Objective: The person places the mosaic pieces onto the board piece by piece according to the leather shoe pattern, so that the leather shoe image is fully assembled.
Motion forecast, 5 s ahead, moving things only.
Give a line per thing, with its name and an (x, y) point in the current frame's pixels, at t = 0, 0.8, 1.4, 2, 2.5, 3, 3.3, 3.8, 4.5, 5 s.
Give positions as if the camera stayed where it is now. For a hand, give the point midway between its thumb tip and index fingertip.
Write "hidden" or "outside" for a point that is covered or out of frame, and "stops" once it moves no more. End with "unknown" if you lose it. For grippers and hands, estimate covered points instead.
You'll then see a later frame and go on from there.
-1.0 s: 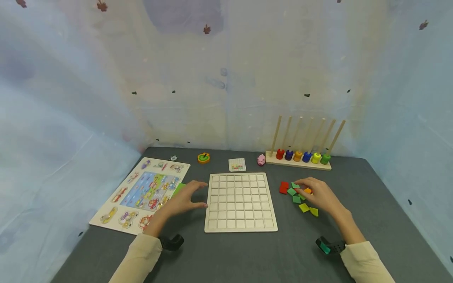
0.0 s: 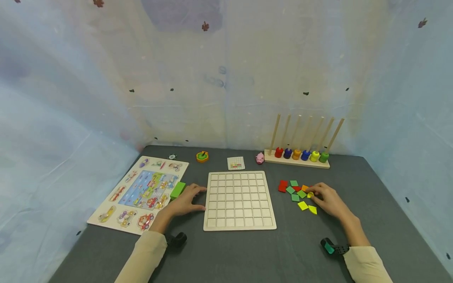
yellow triangular mosaic tile: (310, 195) (312, 197) (273, 187) (225, 195) (221, 197) stops
right hand: (307, 195) (309, 198) (271, 188) (225, 193) (218, 194) (218, 196) (227, 195) (266, 192) (302, 206) (311, 212)

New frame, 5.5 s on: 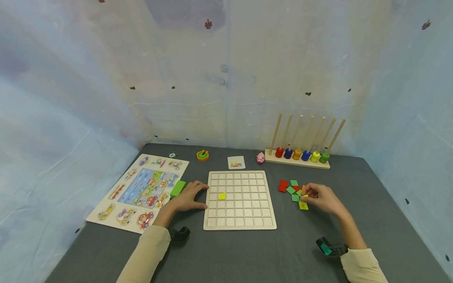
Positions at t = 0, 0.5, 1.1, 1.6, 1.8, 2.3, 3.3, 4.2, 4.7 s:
yellow triangular mosaic tile: (305, 197) (264, 189) (240, 196) stops
orange square mosaic tile: (304, 189) (304, 189) (304, 189) (304, 189) (304, 189) (304, 189) (304, 189) (305, 189) (268, 185)
right hand: (299, 198) (260, 190) (238, 193) (234, 193) (234, 195) (243, 193) (299, 192) (303, 188) (264, 186)

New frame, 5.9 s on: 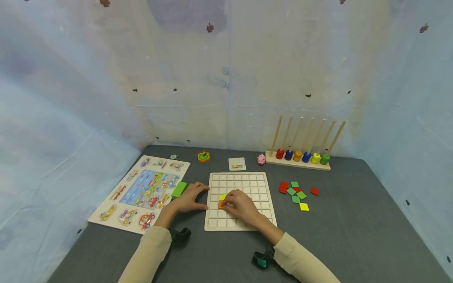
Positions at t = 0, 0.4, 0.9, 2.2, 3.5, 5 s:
yellow square mosaic tile: (304, 207) (304, 207) (304, 207) (305, 206) (232, 205) (231, 205)
right hand: (219, 208) (224, 202) (257, 188) (302, 208) (230, 208) (264, 191)

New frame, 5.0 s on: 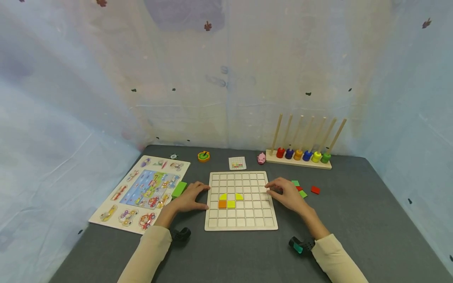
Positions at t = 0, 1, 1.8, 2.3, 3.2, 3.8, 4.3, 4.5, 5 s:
green square mosaic tile: hidden (291, 191) (288, 196) (289, 196) (235, 206) (222, 213) stops
right hand: (264, 191) (287, 191) (283, 188) (285, 196) (231, 208) (222, 219) (219, 217) (221, 214) (256, 191)

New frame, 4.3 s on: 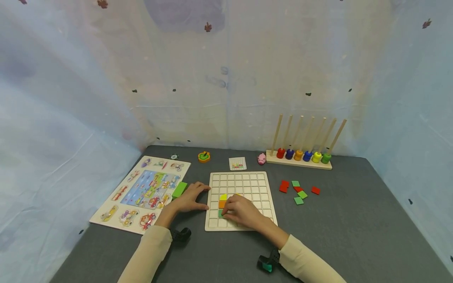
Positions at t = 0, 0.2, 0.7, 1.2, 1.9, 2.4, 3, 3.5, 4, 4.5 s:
red square mosaic tile: (283, 189) (283, 189) (283, 189) (283, 189) (283, 191) (278, 188) (242, 208) (231, 214) stops
right hand: (220, 218) (221, 214) (257, 192) (278, 188) (281, 193) (273, 190) (239, 210) (229, 218) (229, 217) (248, 197)

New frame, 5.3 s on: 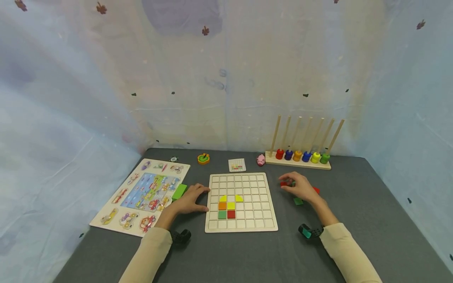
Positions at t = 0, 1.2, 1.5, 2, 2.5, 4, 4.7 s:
red square mosaic tile: (284, 184) (263, 189) (250, 200) (240, 214) stops
right hand: (278, 184) (259, 191) (246, 202) (238, 217) (238, 218) (287, 179) (292, 182)

